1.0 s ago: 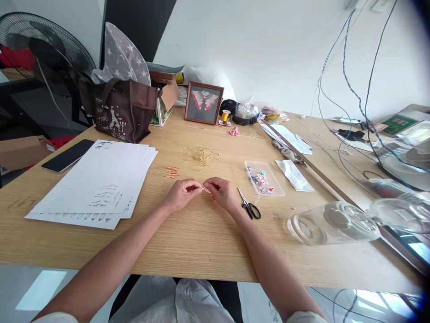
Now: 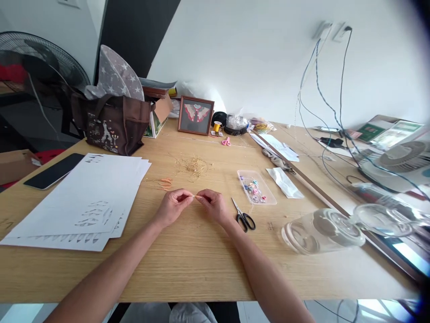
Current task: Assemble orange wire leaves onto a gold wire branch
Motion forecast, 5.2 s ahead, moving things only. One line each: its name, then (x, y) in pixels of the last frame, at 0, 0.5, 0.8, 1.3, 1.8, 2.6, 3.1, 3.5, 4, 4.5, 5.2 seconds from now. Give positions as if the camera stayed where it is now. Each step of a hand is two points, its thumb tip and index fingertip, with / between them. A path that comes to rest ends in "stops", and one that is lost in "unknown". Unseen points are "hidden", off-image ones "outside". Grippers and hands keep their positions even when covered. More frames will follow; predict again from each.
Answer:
orange thread-wrapped wire leaf: (195, 196) (195, 200) (199, 203) (191, 194) (199, 204) (195, 202) (192, 192) (194, 201) (192, 192) (196, 203) (190, 195)

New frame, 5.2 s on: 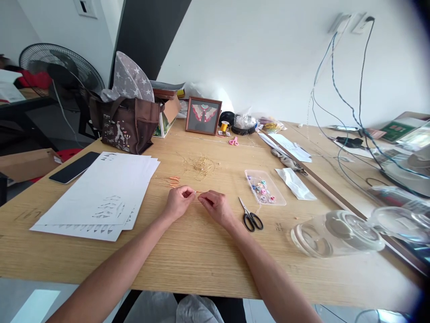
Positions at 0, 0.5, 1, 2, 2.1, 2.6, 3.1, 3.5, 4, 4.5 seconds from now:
orange thread-wrapped wire leaf: (198, 192) (204, 198) (198, 193) (199, 193) (200, 196) (201, 194) (200, 198) (203, 196) (198, 197) (200, 192)

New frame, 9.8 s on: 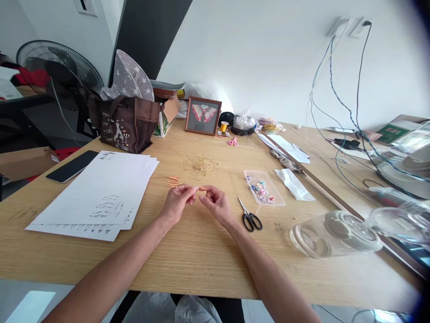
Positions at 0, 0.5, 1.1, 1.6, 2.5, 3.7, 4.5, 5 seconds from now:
orange thread-wrapped wire leaf: (201, 189) (202, 195) (207, 197) (199, 188) (200, 189) (200, 192) (199, 189) (205, 199)
left hand: (197, 188)/(196, 194) (202, 195)/(198, 202) (205, 197)/(203, 205) (196, 188)/(196, 192) (197, 189)/(196, 193) (199, 192)/(198, 195) (196, 188)/(195, 193) (203, 198)/(202, 202)
right hand: (200, 196)/(199, 190) (209, 192)/(204, 193) (206, 192)/(203, 194) (200, 199)/(194, 201) (197, 200)/(192, 202) (201, 197)/(197, 199) (199, 197)/(196, 200) (210, 190)/(205, 192)

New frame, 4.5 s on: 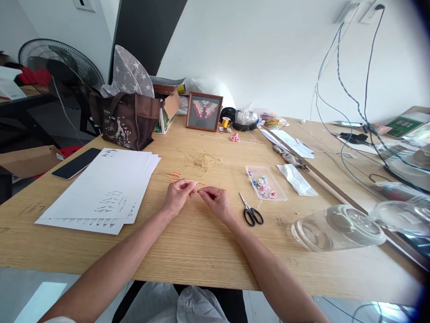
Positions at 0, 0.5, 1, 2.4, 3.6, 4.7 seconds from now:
orange thread-wrapped wire leaf: (200, 184) (206, 194) (201, 185) stops
left hand: (197, 183)/(196, 189) (204, 193)/(203, 197) (197, 184)/(195, 189) (199, 188)/(197, 192) stops
right hand: (200, 192)/(197, 195) (211, 186)/(206, 187) (199, 193)/(195, 196) (202, 192)/(198, 195) (207, 188)/(203, 191) (203, 190)/(200, 196)

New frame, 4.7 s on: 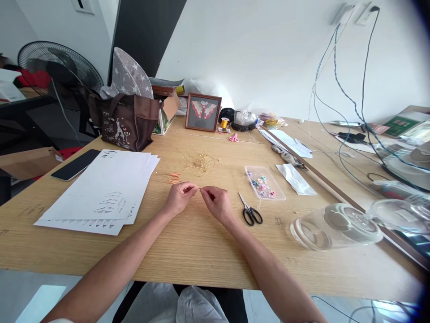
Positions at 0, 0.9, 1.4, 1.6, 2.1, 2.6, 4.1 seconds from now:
right hand: (203, 191)/(199, 196) (200, 192)/(197, 197) (209, 185)/(205, 189) (203, 190)/(200, 195) (198, 197)/(196, 203) (209, 186)/(206, 190) (201, 192)/(198, 197)

